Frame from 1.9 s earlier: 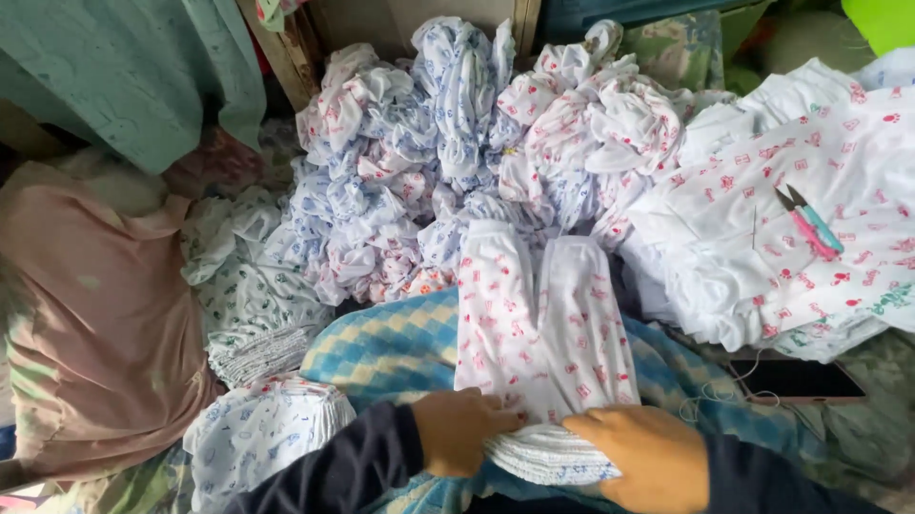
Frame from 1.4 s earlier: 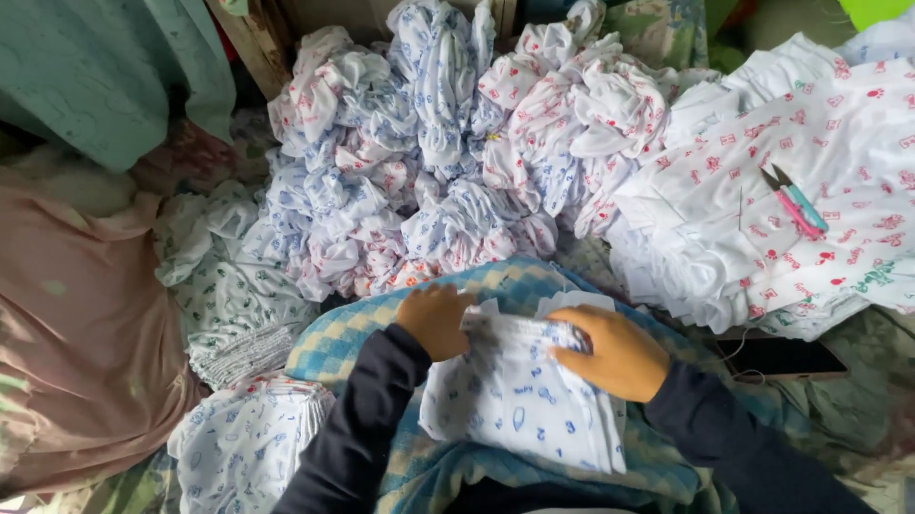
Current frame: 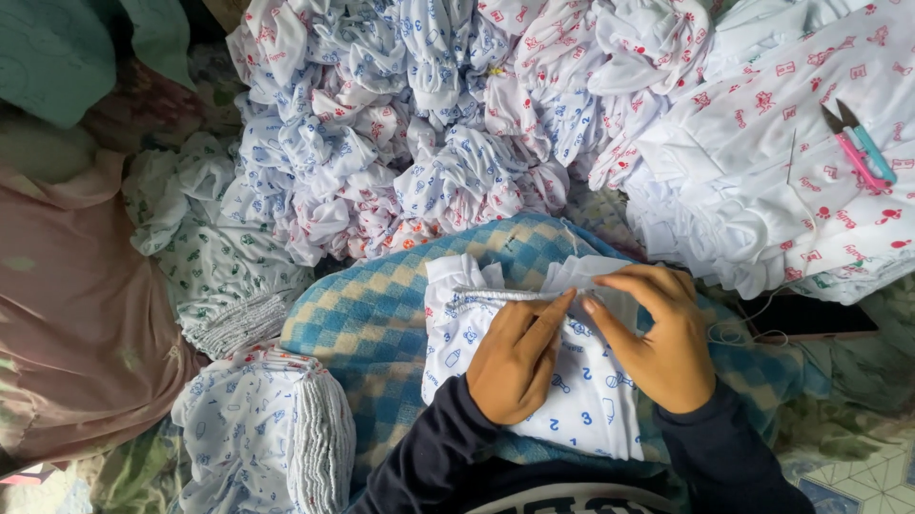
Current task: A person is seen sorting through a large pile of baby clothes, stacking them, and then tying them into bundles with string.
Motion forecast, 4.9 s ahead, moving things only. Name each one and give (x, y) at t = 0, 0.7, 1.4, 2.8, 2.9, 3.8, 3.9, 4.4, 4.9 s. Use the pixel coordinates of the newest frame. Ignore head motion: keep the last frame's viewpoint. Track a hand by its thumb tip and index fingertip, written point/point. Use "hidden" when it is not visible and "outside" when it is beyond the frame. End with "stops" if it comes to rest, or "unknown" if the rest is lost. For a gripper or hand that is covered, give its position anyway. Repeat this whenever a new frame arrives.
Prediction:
left hand: (555, 334)/(571, 293) (560, 341)/(575, 296) (547, 339)/(572, 300) (543, 342)/(565, 299) (532, 345)/(558, 301) (534, 348)/(553, 304) (536, 347)/(552, 305) (531, 353)/(558, 313) (532, 350)/(563, 304)
right hand: (590, 304)/(596, 282) (582, 318)/(592, 271) (583, 330)/(600, 292) (595, 327)/(599, 309) (599, 307)/(603, 286) (577, 315)/(575, 297) (571, 321)/(574, 295) (571, 341)/(576, 303) (569, 345)/(570, 302)

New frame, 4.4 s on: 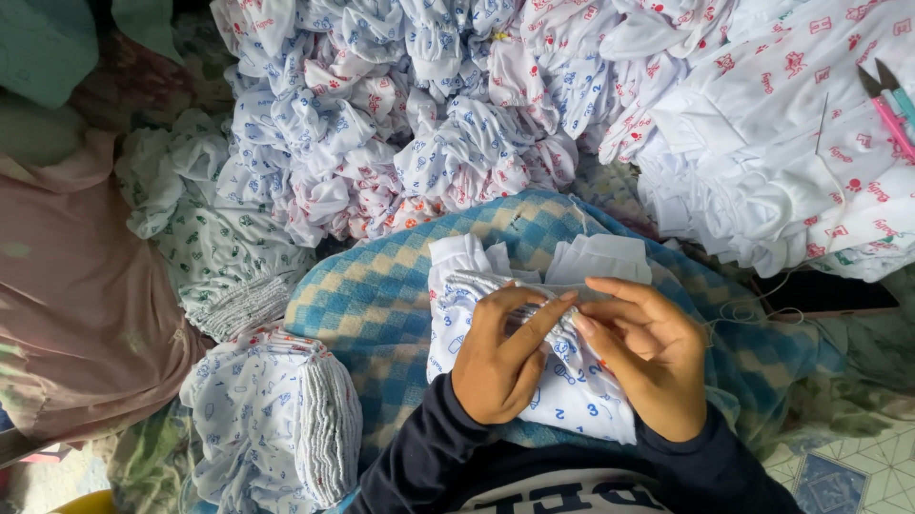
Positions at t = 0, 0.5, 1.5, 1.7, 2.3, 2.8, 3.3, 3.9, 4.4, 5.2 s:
left hand: (537, 339)/(566, 298) (538, 337)/(570, 287) (535, 357)/(566, 310) (537, 358)/(567, 311) (555, 358)/(585, 297) (536, 348)/(573, 306) (525, 364)/(557, 315) (531, 364)/(556, 310) (525, 363)/(552, 309) (520, 349)/(562, 293)
right hand: (579, 326)/(584, 285) (576, 330)/(578, 284) (589, 324)/(588, 318) (588, 339)/(583, 323) (580, 336)/(574, 328) (608, 303)/(597, 274) (592, 314)/(589, 297) (569, 327)/(577, 274) (570, 340)/(581, 286) (599, 299)/(583, 272)

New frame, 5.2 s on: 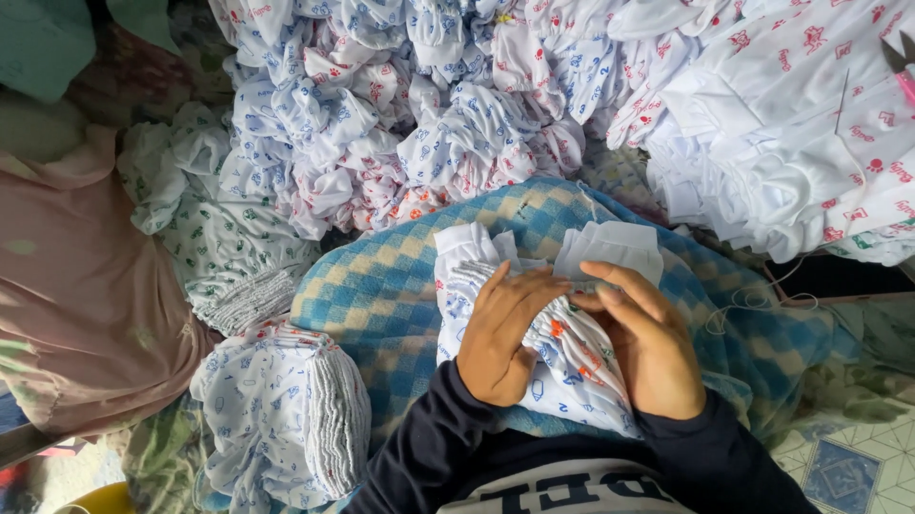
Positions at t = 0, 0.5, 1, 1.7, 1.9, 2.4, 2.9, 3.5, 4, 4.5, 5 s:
stack of printed white baby pants: (550, 334) (551, 330) (551, 336) (554, 339) (554, 340) (550, 337) (549, 338) (564, 331) (560, 322) (552, 320) (553, 315)
long needle with white string: (842, 103) (842, 103) (842, 103) (842, 103) (842, 103) (842, 103) (842, 103) (842, 103) (826, 97) (808, 239) (567, 373)
left hand: (524, 341)/(567, 284) (513, 352)/(564, 297) (513, 360)/(557, 312) (543, 382)/(570, 307) (529, 377)/(560, 301) (524, 375)/(553, 305) (523, 372)/(553, 304) (548, 338)/(589, 289) (540, 357)/(568, 276) (548, 339)/(551, 265) (546, 330)/(552, 256)
right hand: (604, 288)/(588, 261) (613, 291)/(598, 270) (584, 320)/(593, 299) (586, 307)/(574, 287) (584, 316)/(577, 278) (588, 316)/(579, 284) (572, 320)/(572, 289) (621, 302)/(588, 272) (804, 119)/(823, 132) (843, 217)/(832, 222) (566, 394)/(563, 391)

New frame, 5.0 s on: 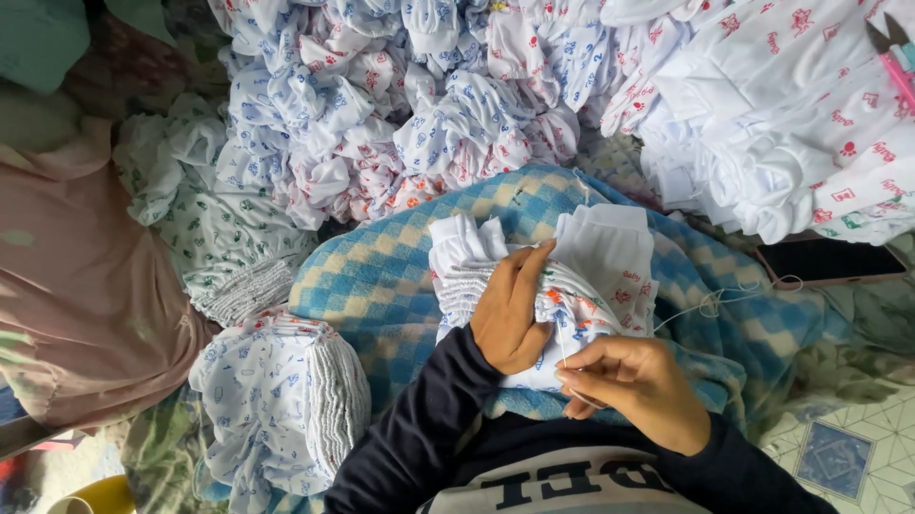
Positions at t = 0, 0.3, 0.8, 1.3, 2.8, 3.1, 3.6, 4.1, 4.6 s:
long needle with white string: (563, 357) (559, 359) (558, 351) (553, 344) (544, 347) (549, 349) (545, 338) (540, 332) (547, 314)
left hand: (543, 318)/(547, 244) (542, 320)/(545, 243) (550, 325)/(545, 255) (554, 331)/(547, 266) (550, 344)/(553, 272) (545, 335)/(548, 263) (546, 331)/(553, 268) (537, 329)/(556, 265) (545, 319)/(564, 272)
right hand: (563, 381)/(560, 378) (562, 379)/(556, 376) (562, 371)/(559, 366) (565, 356)/(560, 356) (553, 359)/(554, 373) (554, 367)/(565, 384) (552, 349)/(569, 369) (557, 337)/(554, 334) (572, 317)/(557, 317)

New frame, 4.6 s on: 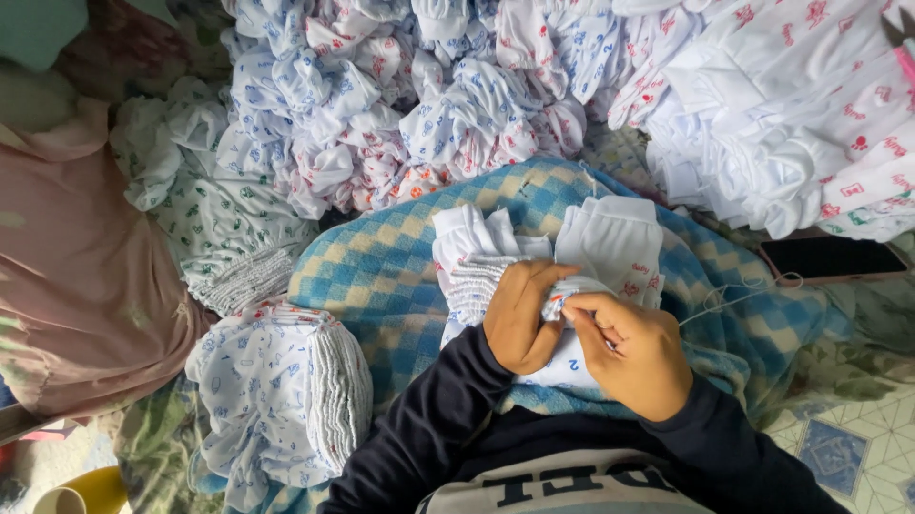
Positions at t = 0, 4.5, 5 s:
long needle with white string: (562, 303) (557, 262) (559, 264)

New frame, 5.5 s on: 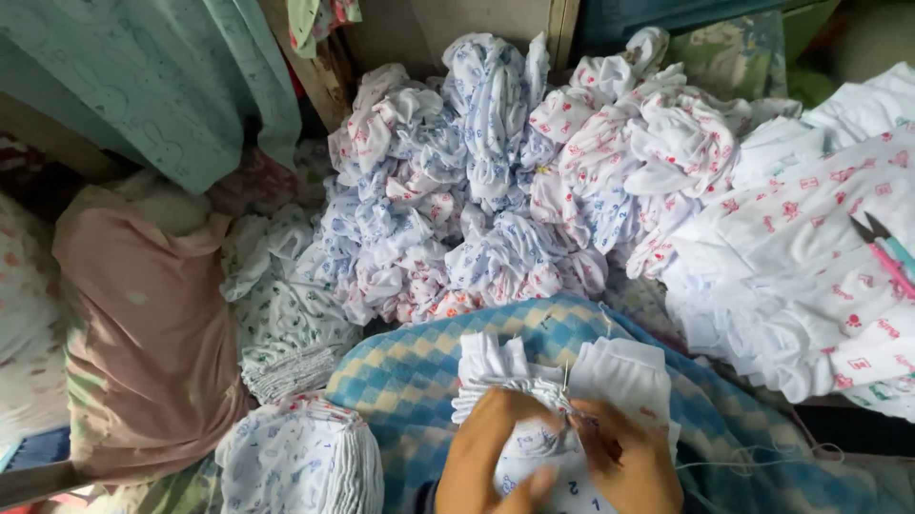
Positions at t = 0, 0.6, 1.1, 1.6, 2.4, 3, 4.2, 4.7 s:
long needle with white string: (566, 380) (572, 387) (586, 430) (598, 435) (562, 411) (833, 407) (795, 385) hidden
left hand: (555, 450)/(552, 403) (574, 449)/(579, 398) (559, 437)/(572, 403) (566, 444)/(576, 408) (547, 442)/(564, 413) (555, 443)/(571, 411) (550, 438)/(562, 415) (551, 450)/(566, 426)
right hand: (581, 420)/(575, 409) (583, 435)/(581, 413) (578, 444)/(577, 417) (582, 444)/(581, 424) (569, 419)/(567, 418) (766, 367)/(767, 370) (860, 375)/(869, 383) unknown

